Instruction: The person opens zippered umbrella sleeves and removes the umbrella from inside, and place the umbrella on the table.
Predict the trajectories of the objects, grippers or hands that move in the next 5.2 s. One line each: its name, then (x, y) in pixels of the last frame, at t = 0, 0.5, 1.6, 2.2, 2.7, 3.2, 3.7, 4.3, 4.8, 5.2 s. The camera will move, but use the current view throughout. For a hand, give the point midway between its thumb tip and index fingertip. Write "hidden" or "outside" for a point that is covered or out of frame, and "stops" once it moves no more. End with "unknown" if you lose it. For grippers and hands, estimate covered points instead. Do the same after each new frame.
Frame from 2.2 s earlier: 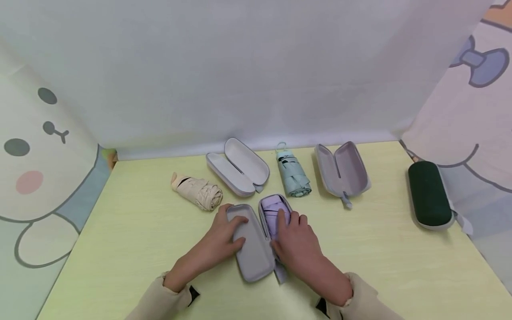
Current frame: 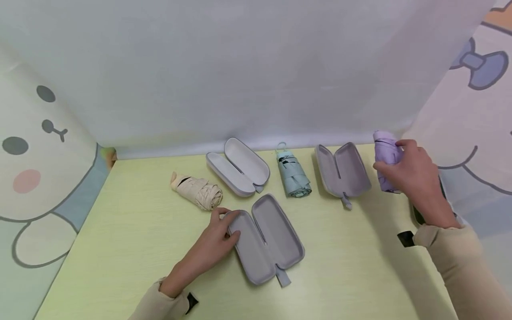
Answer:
purple zippered case with grey lining: (266, 241) (264, 241) (249, 227) (204, 195) (164, 174) (141, 166) (141, 165) (141, 170) stops
folded purple umbrella: (389, 162) (383, 174) stops
dark green zippered case: (430, 196) (430, 196) (430, 196) (428, 194) (428, 195) (434, 205) (430, 221) (409, 233) (386, 236) (369, 239)
left hand: (238, 224) (233, 222) (210, 214) (165, 196) (125, 184) (108, 178) (105, 177) (104, 186) (101, 191) (104, 193)
right hand: (392, 152) (386, 166) (414, 169) (433, 184) (437, 187) (444, 196) (436, 208) (410, 220) (382, 226) (363, 232)

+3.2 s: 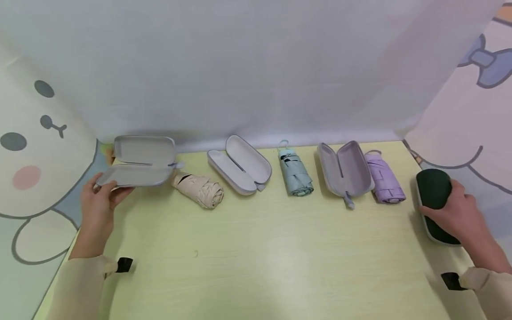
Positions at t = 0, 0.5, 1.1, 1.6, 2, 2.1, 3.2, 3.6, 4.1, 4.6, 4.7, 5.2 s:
dark green zippered case: (440, 207) (435, 224) (414, 235) (389, 238) (372, 241) (368, 241) (328, 237) (309, 235) (292, 236) (286, 236) stops
left hand: (107, 176) (105, 175) (104, 183) (101, 188) (103, 190) (107, 191) (187, 200) (227, 214) (257, 235) (260, 236) (260, 237) (256, 238)
right hand: (449, 197) (441, 209) (414, 221) (386, 227) (366, 233) (361, 233) (323, 236) (305, 235) (289, 238) (285, 236) (290, 232) (323, 218)

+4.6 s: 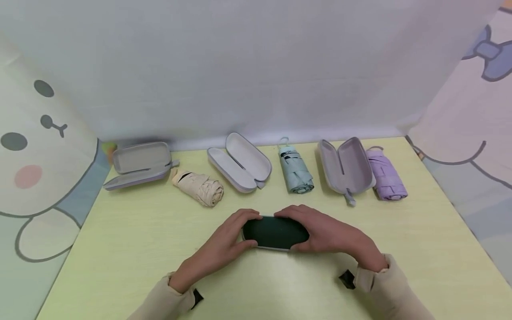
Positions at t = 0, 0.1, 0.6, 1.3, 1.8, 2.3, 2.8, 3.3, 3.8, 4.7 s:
dark green zippered case: (285, 234) (285, 234) (282, 233) (282, 232) (283, 231) (283, 233) (281, 232) (279, 232) (273, 228) (271, 225)
left hand: (259, 234) (259, 235) (255, 236) (255, 235) (256, 233) (278, 238) (276, 237) (274, 236) (267, 230) (266, 227)
right hand: (284, 234) (289, 230) (322, 216) (322, 217) (313, 216) (316, 220) (315, 219) (316, 219) (318, 217) (320, 221)

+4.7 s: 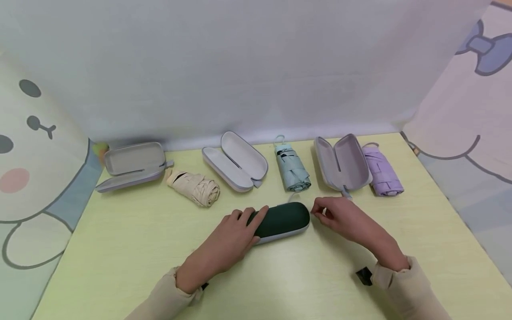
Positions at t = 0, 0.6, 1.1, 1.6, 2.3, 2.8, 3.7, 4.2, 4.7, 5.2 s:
right hand: (318, 219) (318, 223) (319, 231) (317, 237) (309, 241) (299, 244) (294, 243) (297, 240) (292, 243) (287, 247)

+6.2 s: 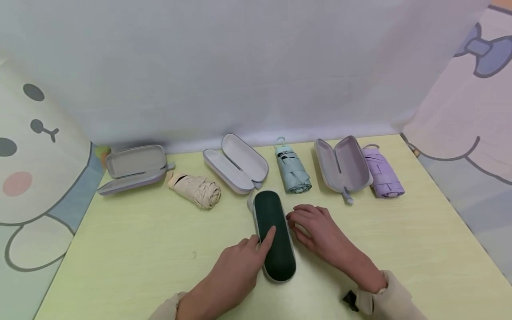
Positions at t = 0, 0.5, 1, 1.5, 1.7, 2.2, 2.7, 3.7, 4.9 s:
dark green zippered case: (274, 236) (277, 238) (280, 238) (281, 238) (280, 237) (281, 237) (281, 236) (284, 230) (284, 224)
left hand: (268, 252) (274, 246) (275, 225) (273, 217) (274, 217) (272, 218) (271, 218) (269, 220) (267, 224)
right hand: (292, 234) (294, 232) (297, 234) (298, 234) (298, 234) (299, 234) (302, 234) (313, 229) (321, 223)

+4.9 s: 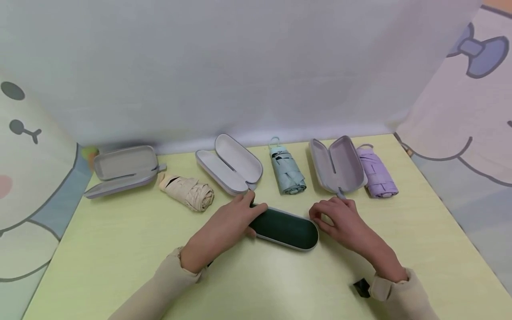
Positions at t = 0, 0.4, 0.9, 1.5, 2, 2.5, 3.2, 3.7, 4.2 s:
right hand: (316, 224) (317, 224) (321, 226) (324, 232) (327, 237) (328, 242) (325, 251) (320, 256) (320, 252)

